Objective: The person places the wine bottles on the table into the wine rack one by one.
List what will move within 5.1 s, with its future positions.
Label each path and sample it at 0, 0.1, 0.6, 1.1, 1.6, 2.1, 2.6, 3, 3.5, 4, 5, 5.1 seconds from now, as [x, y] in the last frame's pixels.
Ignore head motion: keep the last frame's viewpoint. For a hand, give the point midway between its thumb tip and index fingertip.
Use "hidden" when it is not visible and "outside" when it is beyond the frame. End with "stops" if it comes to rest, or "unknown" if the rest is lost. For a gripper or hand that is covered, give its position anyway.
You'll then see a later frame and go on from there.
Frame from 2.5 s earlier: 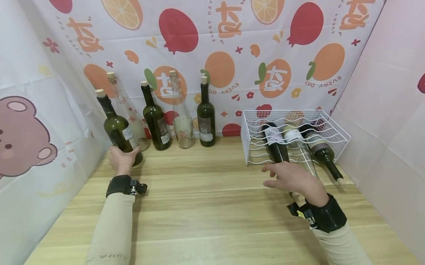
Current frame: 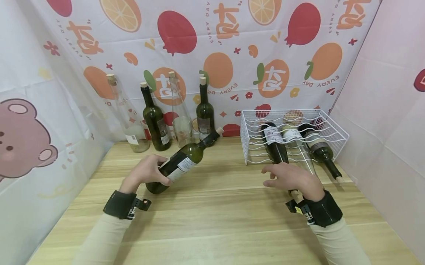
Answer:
dark green wine bottle with white label: [184, 161] [185, 162] [192, 169] [200, 176] [208, 183] [215, 186] [221, 188] [223, 189] [223, 188] [226, 185] [237, 179] [239, 178]
left hand: [159, 178] [161, 178] [165, 181] [170, 185] [175, 191] [182, 195] [189, 197] [192, 198] [193, 197] [196, 192] [183, 185] [181, 185]
right hand: [252, 181] [252, 180] [250, 174] [247, 172] [238, 176] [236, 185] [241, 190] [242, 193] [244, 189] [247, 187] [258, 181] [259, 180]

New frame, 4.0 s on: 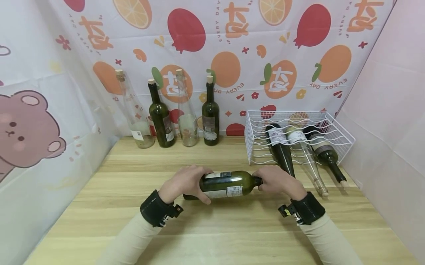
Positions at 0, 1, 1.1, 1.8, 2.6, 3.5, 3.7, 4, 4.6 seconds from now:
dark green wine bottle with white label: [229, 184] [240, 179] [243, 177] [255, 171] [273, 166] [291, 165] [293, 164] [291, 163] [287, 159]
left hand: [200, 189] [187, 183] [185, 182] [182, 180] stops
right hand: [251, 187] [262, 181] [263, 180] [273, 173] [291, 168] [311, 171] [314, 171] [312, 172] [303, 179]

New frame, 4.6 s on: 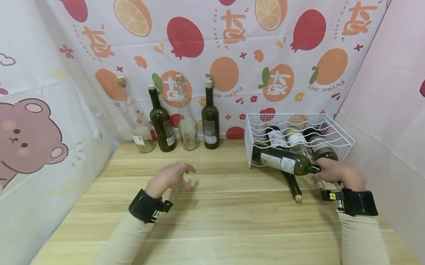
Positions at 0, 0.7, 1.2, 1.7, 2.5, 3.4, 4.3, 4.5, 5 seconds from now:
dark green wine bottle with white label: [286, 161] [281, 158] [276, 156] [273, 154] [270, 156] [267, 162] [262, 158] stops
right hand: [303, 181] [292, 175] [281, 173] [274, 171] [270, 168] [264, 183] [253, 177] stops

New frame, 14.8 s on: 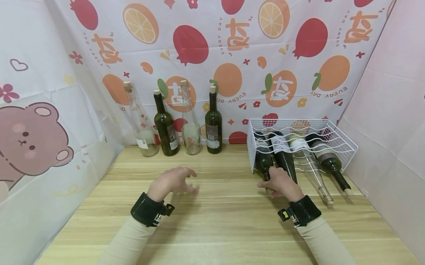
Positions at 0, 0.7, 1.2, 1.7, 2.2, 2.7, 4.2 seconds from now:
left hand: [185, 186] [185, 186] [185, 186] [185, 184] [188, 170] [195, 150] [207, 140]
right hand: [253, 184] [253, 184] [254, 184] [256, 178] [243, 181] [239, 208] [240, 212]

